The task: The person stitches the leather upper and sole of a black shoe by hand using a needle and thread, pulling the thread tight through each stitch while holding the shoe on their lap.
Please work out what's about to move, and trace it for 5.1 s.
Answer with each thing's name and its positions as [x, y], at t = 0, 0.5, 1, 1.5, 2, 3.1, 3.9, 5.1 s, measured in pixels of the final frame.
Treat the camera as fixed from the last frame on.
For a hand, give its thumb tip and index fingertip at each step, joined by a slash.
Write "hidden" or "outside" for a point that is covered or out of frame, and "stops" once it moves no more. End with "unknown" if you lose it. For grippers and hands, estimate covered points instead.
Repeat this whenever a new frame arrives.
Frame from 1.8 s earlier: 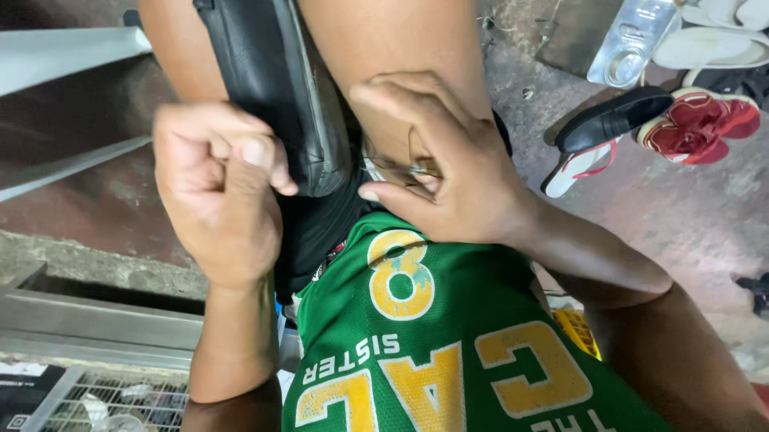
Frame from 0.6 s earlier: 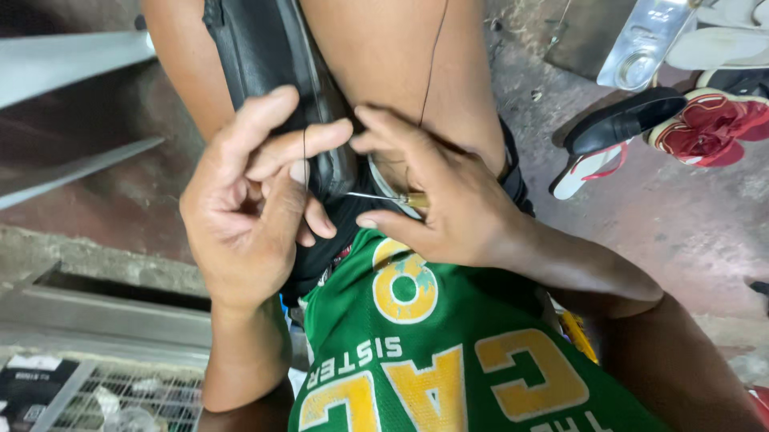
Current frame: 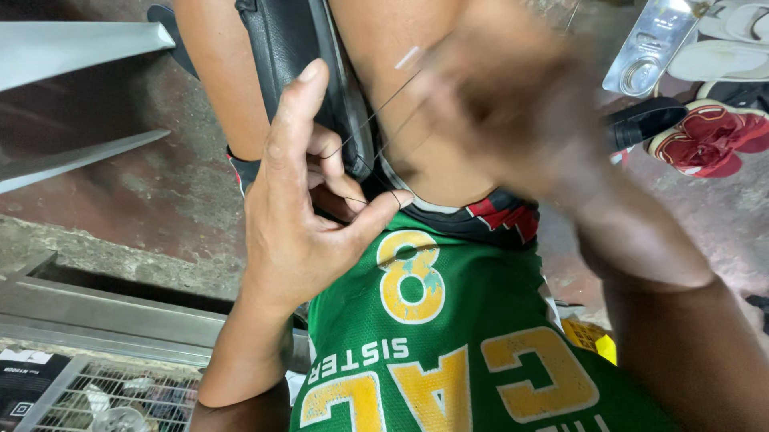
black leather loafer: [300, 48] [300, 48] [326, 64] [327, 66] [334, 80] [328, 76] [325, 76] [311, 69]
stitching awl with brass-colored handle: [427, 62] [453, 177] [458, 157] [438, 156] [444, 163] [430, 132] [453, 110] [474, 119]
black thread: [384, 114] [387, 111] [418, 133] [295, 160] [261, 163] [437, 148] [460, 47] [426, 106]
left hand: [403, 203]/[306, 75] [402, 201]/[300, 61] [318, 141]/[322, 127] [267, 150]/[229, 214] [165, 143]/[156, 188] [323, 126]/[309, 137] [330, 164]/[319, 178] [348, 174]/[343, 151]
right hand: [431, 86]/[464, 88] [472, 164]/[447, 133] [407, 196]/[411, 98] [373, 191]/[388, 108] [380, 188]/[400, 106] [408, 187]/[439, 148] [434, 121]/[446, 158] [480, 124]/[460, 102]

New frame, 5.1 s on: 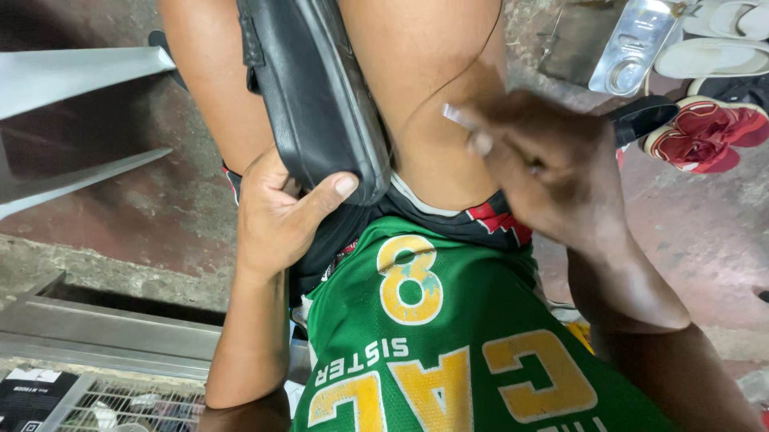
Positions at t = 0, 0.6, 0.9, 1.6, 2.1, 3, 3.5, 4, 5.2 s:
black leather loafer: [312, 78] [306, 92] [315, 100] [306, 115] [308, 110] [331, 105] [330, 97] [329, 100] [319, 107]
stitching awl with brass-colored handle: [469, 122] [400, 184] [405, 180] [401, 191] [392, 190] [453, 143] [456, 151] [412, 176] [430, 156]
black thread: [439, 86] [439, 86] [439, 86] [439, 86] [439, 86] [288, 157] [283, 189] [450, 98] [423, 133]
left hand: [349, 178]/[344, 156] [351, 191]/[341, 171] [372, 214]/[345, 168] [367, 222]/[337, 176] [370, 220]/[336, 173] [262, 185]/[247, 167] [194, 173]/[224, 195] [339, 176]/[347, 183] [332, 183]/[336, 175]
right hand: [474, 127]/[455, 107] [419, 194]/[395, 171] [431, 180]/[403, 168] [413, 182]/[392, 183] [397, 185]/[389, 181] [420, 155]/[428, 152] [418, 161]/[418, 158] [416, 179]/[415, 170] [435, 161]/[492, 148]

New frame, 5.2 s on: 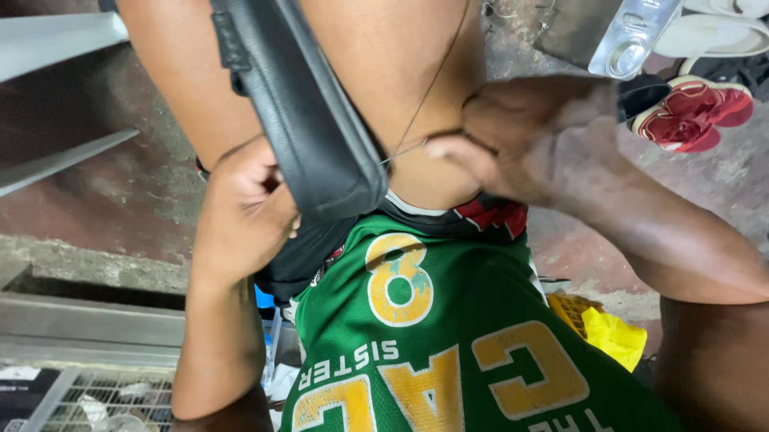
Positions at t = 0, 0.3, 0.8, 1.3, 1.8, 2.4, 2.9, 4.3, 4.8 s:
black leather loafer: [298, 90] [281, 73] [281, 73] [281, 73] [281, 73] [294, 87] [318, 81] [312, 86] [322, 93]
stitching awl with brass-colored handle: [423, 144] [440, 165] [399, 193] [381, 184] [512, 92] [446, 179] [431, 168] [432, 149] [481, 161]
black thread: [415, 120] [398, 155] [450, 65] [357, 197] [396, 106] [412, 171] [413, 159] [226, 116] [236, 129]
left hand: [316, 173]/[321, 165] [291, 184]/[265, 163] [340, 166]/[325, 154] [394, 206]/[352, 94] [397, 203]/[333, 80] [304, 159]/[290, 125] [300, 168]/[263, 214] [321, 154]/[306, 177] [345, 182]/[342, 156]
right hand: [428, 149]/[490, 136] [430, 170]/[477, 154] [389, 213]/[393, 166] [386, 196]/[396, 174] [558, 101]/[535, 70] [404, 214]/[395, 142] [360, 206]/[382, 116] [411, 210]/[419, 122] [471, 140]/[465, 170]

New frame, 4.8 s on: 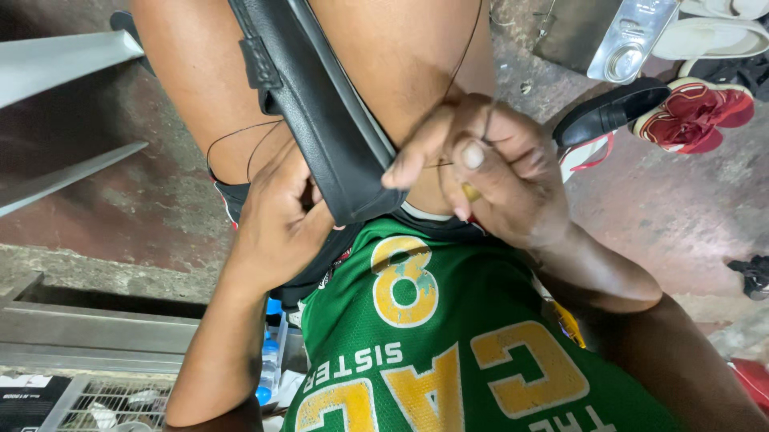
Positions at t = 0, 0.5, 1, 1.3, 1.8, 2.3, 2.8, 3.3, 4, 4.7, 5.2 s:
black leather loafer: [318, 96] [289, 64] [377, 203] [366, 210] [371, 205] [347, 121] [332, 90] [337, 102] [330, 122] [352, 146] [355, 156]
stitching awl with brass-colored handle: [477, 162] [399, 148] [428, 190] [443, 210] [453, 217] [537, 209] [487, 213] [441, 218] [427, 207] [423, 226] [435, 234]
black thread: [234, 134] [235, 144] [423, 135] [530, 130] hidden hidden hidden hidden hidden hidden hidden
left hand: [344, 183]/[340, 157] [366, 195]/[353, 187] [372, 281]/[384, 224] [385, 282]/[384, 242] [344, 277]/[399, 229] [377, 238]/[385, 219] [367, 222]/[373, 172] [382, 225]/[387, 198] [380, 222]/[376, 200] [392, 252]/[390, 210] [389, 260]/[396, 210]
right hand: [468, 142]/[462, 171] [353, 143]/[394, 160] [403, 253]/[430, 254] [425, 233]/[442, 244] [428, 243]/[444, 250] [528, 218]/[527, 210] [593, 181]/[581, 170] [465, 222]/[439, 198] [462, 203]/[433, 196] [450, 222]/[427, 218] [444, 229]/[434, 229]

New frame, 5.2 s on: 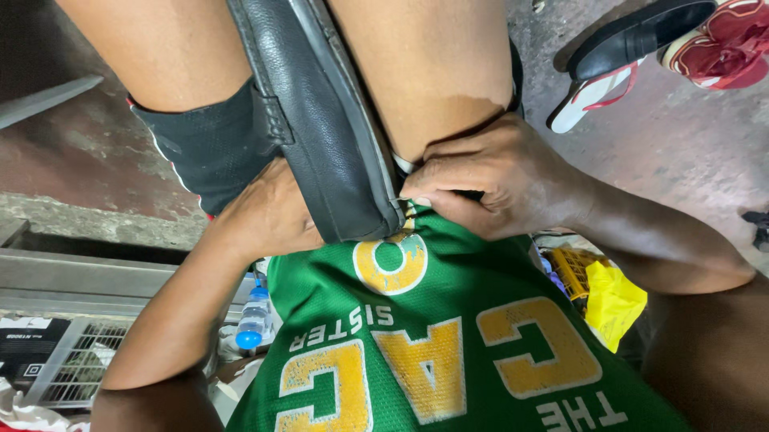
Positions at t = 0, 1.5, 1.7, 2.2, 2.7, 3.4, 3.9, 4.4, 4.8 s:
black leather loafer: [318, 108] [323, 99] [318, 95] [318, 89] [322, 91] [326, 96] [292, 79] [301, 90] [301, 90]
stitching awl with brass-colored handle: [415, 199] [416, 192] [414, 194] [404, 190] [399, 184] [450, 163] [453, 167] [384, 201] [443, 175]
black thread: hidden hidden hidden hidden hidden hidden hidden [345, 197] [321, 184]
left hand: [367, 230]/[373, 174] [237, 213]/[250, 216] [266, 176]/[293, 178] [336, 189]/[348, 193] [352, 201]/[363, 197] [338, 188]/[336, 188] [411, 202]/[413, 179] [294, 186]/[283, 142] [261, 179]/[253, 114]
right hand: [424, 193]/[412, 193] [439, 189]/[414, 182] [437, 193]/[411, 188] [433, 199]/[424, 190] [438, 194]/[418, 181] [460, 165]/[511, 159] [440, 195]/[503, 177] [384, 196]/[391, 180] [406, 191]/[406, 184]

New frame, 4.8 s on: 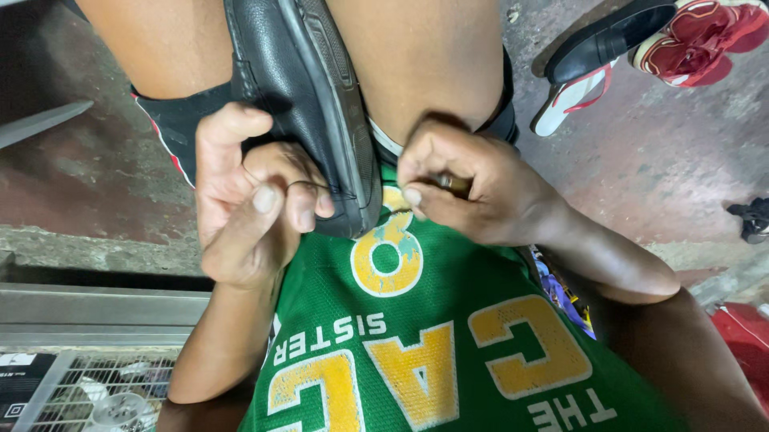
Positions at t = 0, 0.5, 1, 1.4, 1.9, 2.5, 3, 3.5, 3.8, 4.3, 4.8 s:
black leather loafer: [306, 102] [306, 102] [306, 102] [306, 102] [306, 102] [309, 106] [327, 96] [339, 107] [339, 106] [334, 106] [330, 103]
stitching awl with brass-colored handle: [440, 181] [451, 142] [517, 175] [406, 155] [424, 174] [445, 196] [434, 181] [440, 180] [439, 184] [436, 190] [464, 155]
black thread: [324, 192] [274, 206] [418, 244] [394, 202] [450, 126] [471, 123] [461, 111] [473, 122] [462, 132] [487, 120] [482, 108]
left hand: [267, 188]/[259, 126] [107, 210]/[113, 127] [283, 172]/[284, 130] [404, 228]/[391, 115] [411, 230]/[372, 97] [273, 175]/[268, 146] [334, 196]/[329, 208] [264, 185]/[235, 180] [350, 206]/[347, 187] [347, 195]/[353, 188] [354, 210]/[361, 186]
right hand: [405, 197]/[405, 190] [427, 145]/[403, 105] [479, 209]/[469, 214] [385, 214]/[390, 201] [633, 62]/[627, 43] [418, 212]/[398, 149] [390, 235]/[390, 134] [395, 238]/[404, 114] [476, 248]/[460, 132] [420, 215]/[448, 206] [447, 166]/[453, 196]

